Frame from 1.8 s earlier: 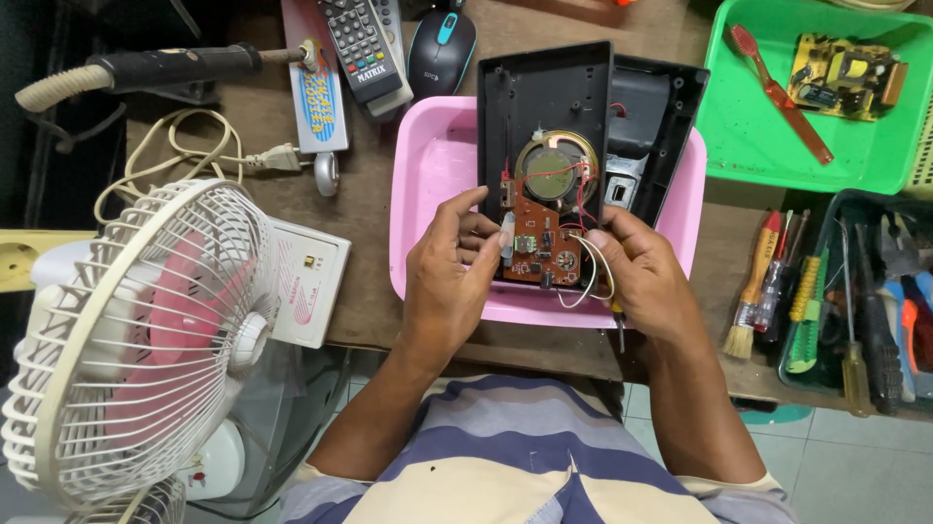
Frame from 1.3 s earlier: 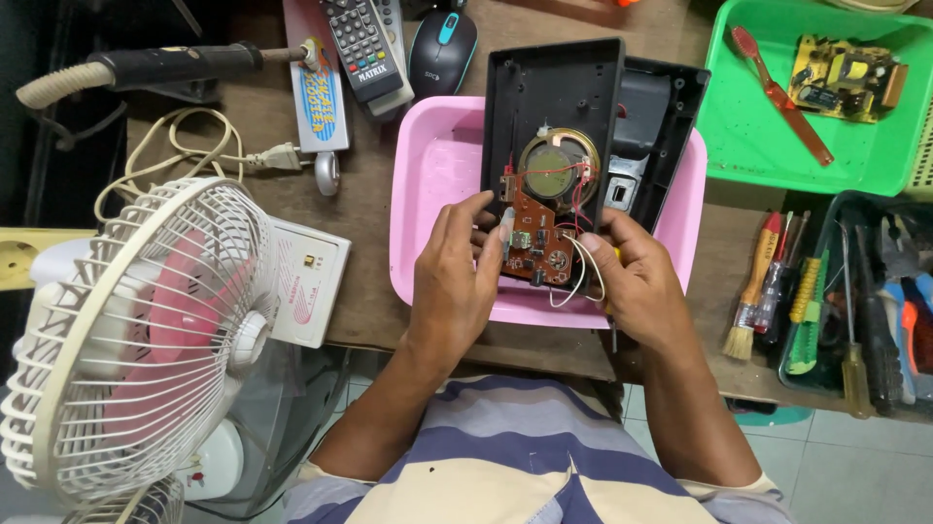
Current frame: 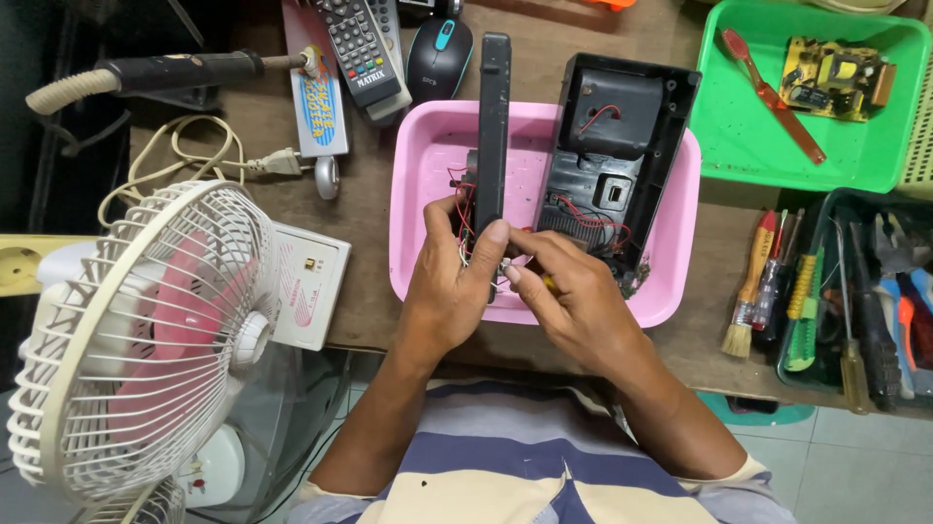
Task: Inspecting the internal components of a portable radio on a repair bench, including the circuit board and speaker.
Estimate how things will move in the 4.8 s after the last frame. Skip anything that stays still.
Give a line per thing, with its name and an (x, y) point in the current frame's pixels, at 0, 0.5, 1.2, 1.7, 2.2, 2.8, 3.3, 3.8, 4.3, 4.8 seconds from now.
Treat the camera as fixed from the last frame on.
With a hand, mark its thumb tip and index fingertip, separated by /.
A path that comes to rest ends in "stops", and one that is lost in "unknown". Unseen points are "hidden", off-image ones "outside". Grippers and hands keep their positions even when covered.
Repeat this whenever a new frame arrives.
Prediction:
black radio case half with speaker and circuit board: (490, 157) (492, 160) (502, 160) (509, 161) (512, 159) (530, 169) (530, 168) (583, 172) (600, 173) (605, 180)
yellow-handled screwdriver: (551, 282) hidden hidden hidden hidden (579, 245) (586, 238) (641, 267) (661, 263) (666, 263)
left hand: (503, 220)/(471, 202) (503, 229)/(471, 194) (515, 231)/(479, 192) (526, 228)/(488, 185) (525, 224)/(488, 186) (539, 241)/(495, 192) (550, 271)/(482, 197) (519, 258)/(495, 199) (536, 268)/(527, 248) (546, 278)/(531, 239)
right hand: (513, 269)/(499, 231) (504, 279)/(500, 268) (507, 279)/(503, 268) (517, 285)/(518, 275) (581, 299)/(580, 279) (544, 231)/(529, 197) (538, 224)/(539, 191) (607, 223)/(603, 199) (631, 219)/(625, 198) (636, 221)/(629, 194)

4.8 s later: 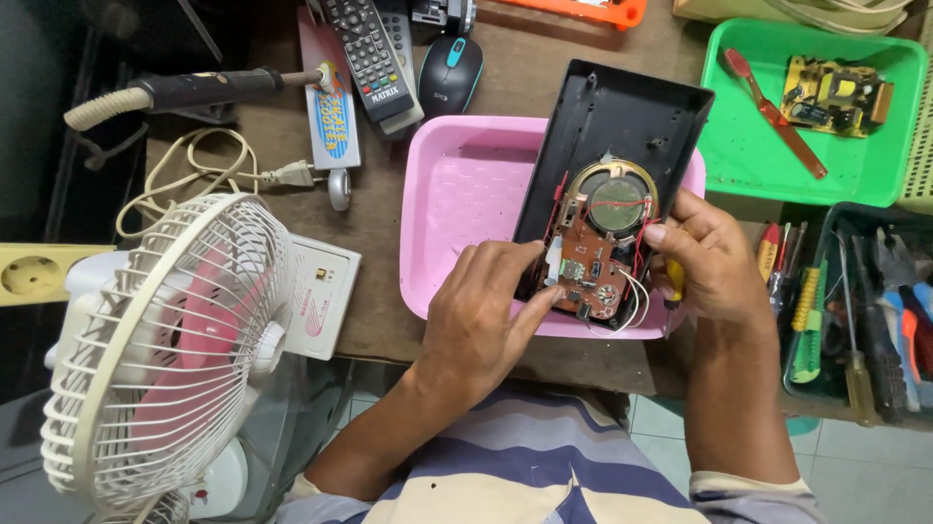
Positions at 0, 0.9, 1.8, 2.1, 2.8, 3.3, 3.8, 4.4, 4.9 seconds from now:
black radio case half with speaker and circuit board: (614, 192) (618, 188) (615, 190) (616, 190) (617, 194) (623, 190) (616, 176) (579, 166) (566, 141)
yellow-handled screwdriver: (674, 274) (676, 274) (676, 273) (677, 273) (677, 275) (683, 272) (690, 253) (721, 179) (680, 223)
left hand: (557, 287)/(542, 250) (552, 281)/(550, 252) (554, 281)/(558, 265) (547, 281)/(559, 264) (565, 288)/(555, 248) (566, 286)/(560, 245) (537, 244)/(516, 177) (565, 219)/(562, 176) (568, 200)/(554, 151)
right hand: (644, 233)/(636, 206) (651, 229)/(635, 199) (648, 233)/(633, 200) (649, 232)/(634, 199) (652, 236)/(635, 203) (658, 229)/(641, 195) (661, 210)/(637, 172) (681, 148)/(666, 121) (605, 232)/(650, 150)

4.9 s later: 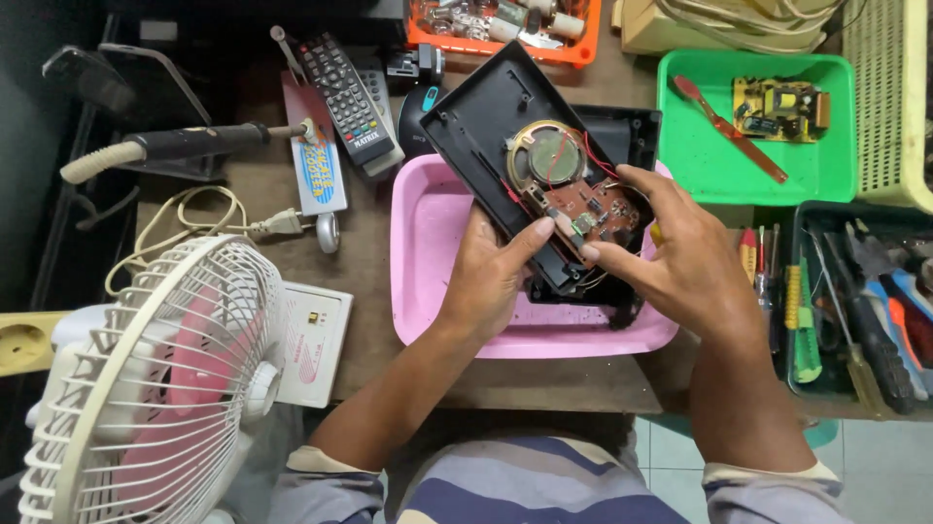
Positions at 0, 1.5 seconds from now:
black radio case half with speaker and circuit board: (539, 167) (526, 195)
yellow-handled screwdriver: (657, 233) (648, 250)
left hand: (548, 221)/(529, 179) (552, 237)/(544, 204)

